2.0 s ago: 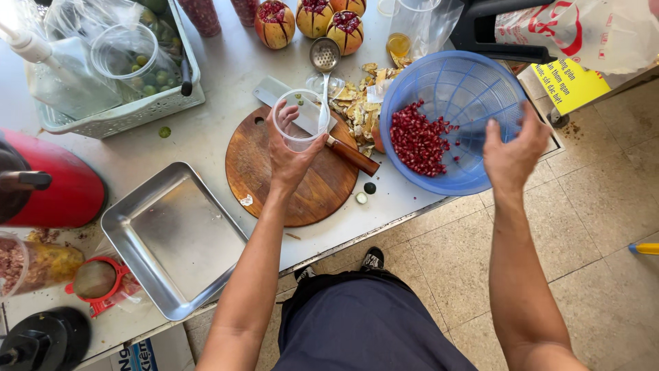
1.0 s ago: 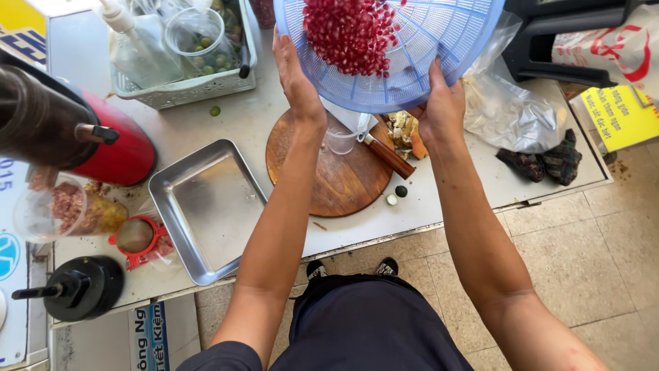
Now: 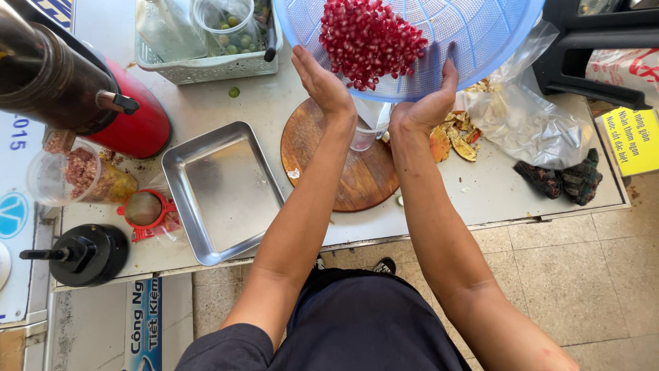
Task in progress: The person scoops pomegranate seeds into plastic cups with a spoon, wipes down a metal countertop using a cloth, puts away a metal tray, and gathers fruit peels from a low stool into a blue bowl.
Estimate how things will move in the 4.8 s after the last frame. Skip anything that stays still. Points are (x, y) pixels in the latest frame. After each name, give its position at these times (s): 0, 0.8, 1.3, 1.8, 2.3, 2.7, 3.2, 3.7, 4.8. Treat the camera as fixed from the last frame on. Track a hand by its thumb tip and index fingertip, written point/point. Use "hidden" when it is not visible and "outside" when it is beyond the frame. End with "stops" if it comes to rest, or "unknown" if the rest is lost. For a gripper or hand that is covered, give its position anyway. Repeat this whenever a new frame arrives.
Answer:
blue plastic colander bowl: (407, 36) (417, 38) (427, 30) (422, 31) (397, 31) (421, 31) (512, 31) (499, 77) (486, 124)
clear plastic cup: (367, 129) (367, 129) (367, 129) (367, 129) (367, 129) (367, 129) (367, 129) (329, 113) (296, 114)
left hand: (297, 53)/(300, 43) (303, 56)/(299, 46) (308, 52)/(304, 42) (309, 55)/(305, 43) (307, 56)/(305, 41) (372, 46)/(317, 37) (394, 142)/(364, 63) (357, 131)/(310, 64) (348, 141)/(296, 75)
right hand: (453, 65)/(443, 48) (457, 70)/(447, 53) (466, 76)/(459, 54) (471, 78)/(464, 54) (472, 82)/(469, 57) (484, 84)/(481, 54) (539, 77)/(538, 59) (518, 136)/(521, 129) (463, 135)/(480, 114)

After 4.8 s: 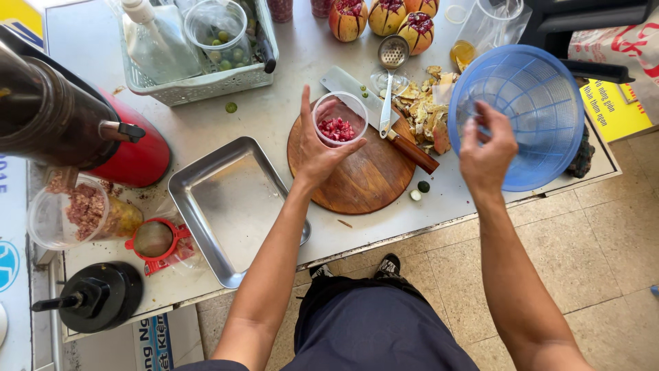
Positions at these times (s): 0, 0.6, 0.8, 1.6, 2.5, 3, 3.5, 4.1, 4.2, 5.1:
clear plastic cup: (340, 121) (335, 112) (334, 101) (331, 93) hidden hidden hidden hidden hidden hidden
clear plastic cup lid: (391, 86) (391, 80) (388, 54) (340, 86) hidden hidden hidden hidden hidden hidden
perforated metal spoon: (390, 80) (390, 80) (390, 80) (390, 80) (390, 80) (390, 80) (390, 80) (385, 66) (362, 68) (352, 166)
rectangular metal tray: (235, 211) (235, 211) (235, 211) (235, 211) (235, 211) (235, 211) (235, 211) (250, 197) (250, 193) (518, 165)
left hand: (365, 144)/(308, 87) (362, 137)/(327, 91) (366, 126)/(329, 80) (371, 114)/(343, 73) (340, 16)/outside (335, 30)/(322, 9) (289, 82)/(279, 69) (206, 234)/(195, 241) (215, 237)/(206, 244) (488, 210)/(477, 180)
right hand: (470, 124)/(482, 102) (401, 69)/(412, 61) (404, 57)/(405, 55) (342, 101)/(329, 78) unknown

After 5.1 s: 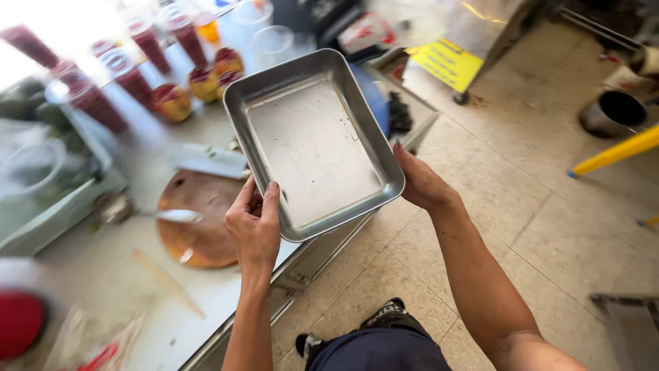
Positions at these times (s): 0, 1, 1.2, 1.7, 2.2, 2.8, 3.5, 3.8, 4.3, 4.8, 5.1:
rectangular metal tray: (313, 144) outside hidden hidden hidden hidden hidden hidden hidden hidden hidden
left hand: (273, 185)/(262, 170) outside outside unknown
right hand: (399, 143)/(369, 152) outside outside unknown

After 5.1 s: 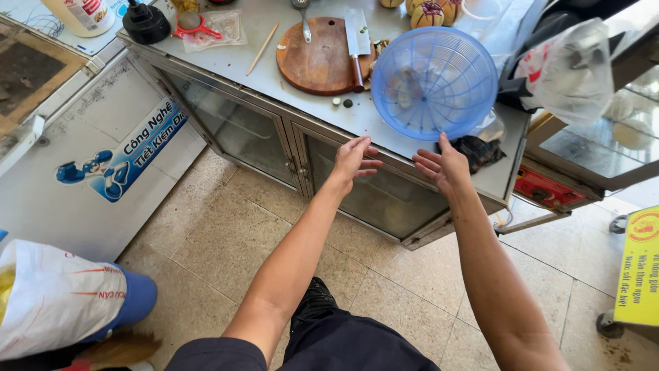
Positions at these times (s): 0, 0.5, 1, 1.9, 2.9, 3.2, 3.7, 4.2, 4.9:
blue plastic colander bowl: (435, 85) (442, 98) (437, 98) (437, 98) (443, 96) (442, 83) (437, 121) (389, 12) (333, 22)
cleaver with wooden handle: (356, 43) (356, 43) (353, 42) (324, 19) (330, 22) (335, 24) (287, 68) stops
dark checked cloth: (478, 151) (478, 151) (476, 152) (345, 4) (316, 3) stops
left hand: (366, 139)/(369, 137) (320, 54)/(327, 61) (364, 63)/(350, 67) (299, 30)/(304, 32) (301, 36)/(304, 16) (303, 38)/(306, 20) outside outside outside
right hand: (441, 136)/(434, 144) (454, 139)/(451, 142) (471, 147)/(489, 143) (344, 7)/outside (366, 65)/(374, 65) (382, 52)/(388, 55) (438, 92)/(438, 86) outside (441, 106)/(448, 106)

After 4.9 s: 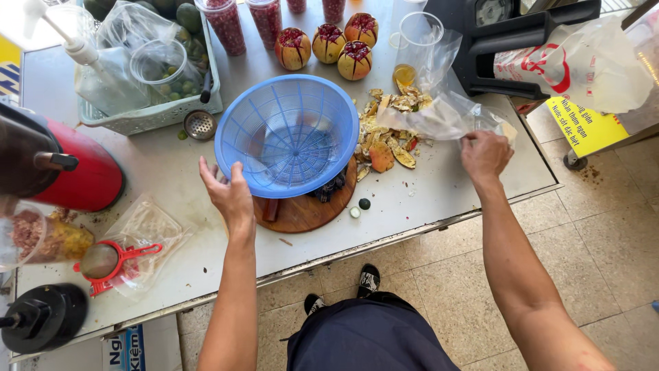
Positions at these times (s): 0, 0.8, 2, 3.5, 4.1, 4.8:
clear plastic bag: (445, 116) (408, 95) (514, 114) outside outside outside
left hand: (237, 165)/(202, 158) (374, 108)/(380, 97) (472, 91)/(477, 119) outside outside outside
right hand: (464, 143)/(469, 139) (497, 126)/(513, 117) (595, 62)/(610, 49) outside outside outside

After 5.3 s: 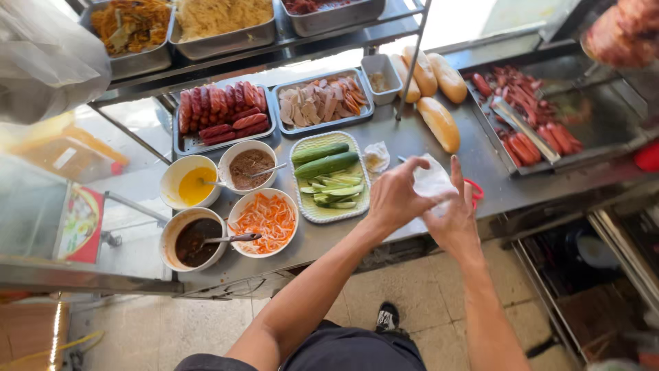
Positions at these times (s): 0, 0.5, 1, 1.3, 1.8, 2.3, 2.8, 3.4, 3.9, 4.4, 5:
clear plastic bag: (435, 183) (393, 129) (403, 254) hidden hidden hidden hidden hidden hidden hidden hidden
left hand: (428, 190)/(412, 169) (366, 206)/(341, 168) outside outside outside outside unknown
right hand: (423, 203)/(453, 164) (403, 168)/(418, 133) (258, 299)/(254, 297) outside outside outside unknown

